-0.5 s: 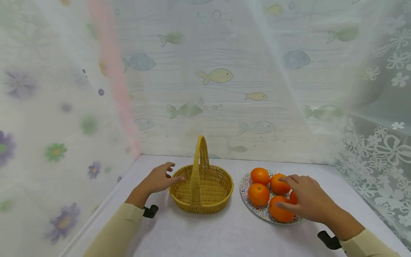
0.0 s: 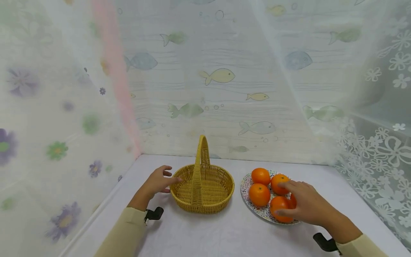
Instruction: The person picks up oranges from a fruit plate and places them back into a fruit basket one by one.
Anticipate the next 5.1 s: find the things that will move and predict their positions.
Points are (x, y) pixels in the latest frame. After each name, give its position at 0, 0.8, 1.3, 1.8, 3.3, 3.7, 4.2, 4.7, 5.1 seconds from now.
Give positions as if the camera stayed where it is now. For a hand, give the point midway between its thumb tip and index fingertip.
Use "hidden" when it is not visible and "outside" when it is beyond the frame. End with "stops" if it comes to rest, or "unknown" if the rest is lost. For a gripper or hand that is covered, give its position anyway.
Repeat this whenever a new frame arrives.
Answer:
orange: (282, 209) (282, 208) (281, 206) (276, 199) (241, 174) (230, 170) (223, 172) (216, 179) (211, 185)
right hand: (274, 200) (272, 207) (273, 205) (268, 198) (237, 172) (226, 167) (220, 169) (213, 177) (207, 184)

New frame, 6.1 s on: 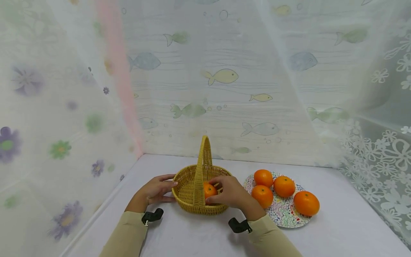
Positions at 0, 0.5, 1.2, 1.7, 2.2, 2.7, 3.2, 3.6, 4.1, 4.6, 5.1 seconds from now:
right hand: (204, 192) (204, 194) (204, 193) (207, 192) (210, 189) (215, 184) (223, 179) (232, 177) (254, 174) (269, 172) (274, 174)

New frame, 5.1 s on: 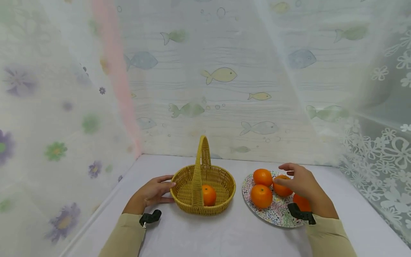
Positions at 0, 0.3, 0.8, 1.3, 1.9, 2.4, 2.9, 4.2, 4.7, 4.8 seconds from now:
orange: (283, 186) (283, 186) (283, 186) (283, 185) (284, 184) (284, 184) (285, 183) (285, 177) stops
right hand: (273, 174) (276, 177) (277, 180) (278, 182) (278, 182) (279, 181) (281, 180) (281, 174) (279, 173) (279, 172)

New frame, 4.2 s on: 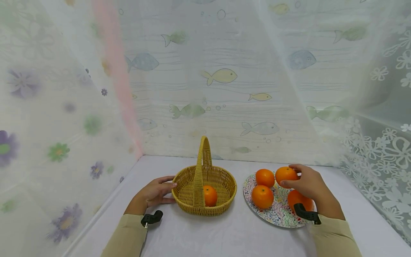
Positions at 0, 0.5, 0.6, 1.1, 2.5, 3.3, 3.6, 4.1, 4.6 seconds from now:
orange: (286, 177) (284, 175) (284, 175) (282, 172) (259, 166) (240, 167) (234, 168) (226, 169) (219, 172)
right hand: (282, 175) (280, 173) (280, 173) (277, 169) (256, 164) (238, 166) (232, 167) (224, 169) (217, 171)

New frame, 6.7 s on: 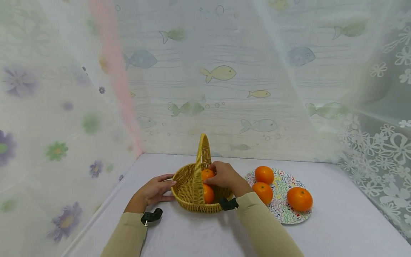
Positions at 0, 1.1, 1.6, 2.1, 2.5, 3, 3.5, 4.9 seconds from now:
right hand: (205, 177) (222, 175) (241, 178) (255, 180) (259, 184) (260, 190) (258, 191) (256, 188)

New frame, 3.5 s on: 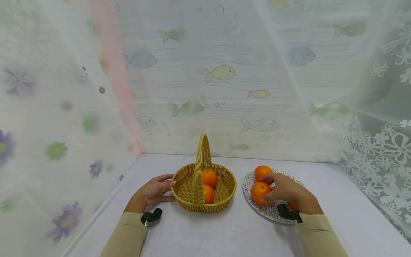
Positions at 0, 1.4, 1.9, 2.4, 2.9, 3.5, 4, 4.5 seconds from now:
orange: (261, 193) (260, 191) (259, 188) (258, 186) (257, 184) (255, 180) (247, 177) (241, 175)
right hand: (258, 191) (256, 188) (255, 185) (254, 183) (252, 181) (251, 177) (243, 174) (238, 172)

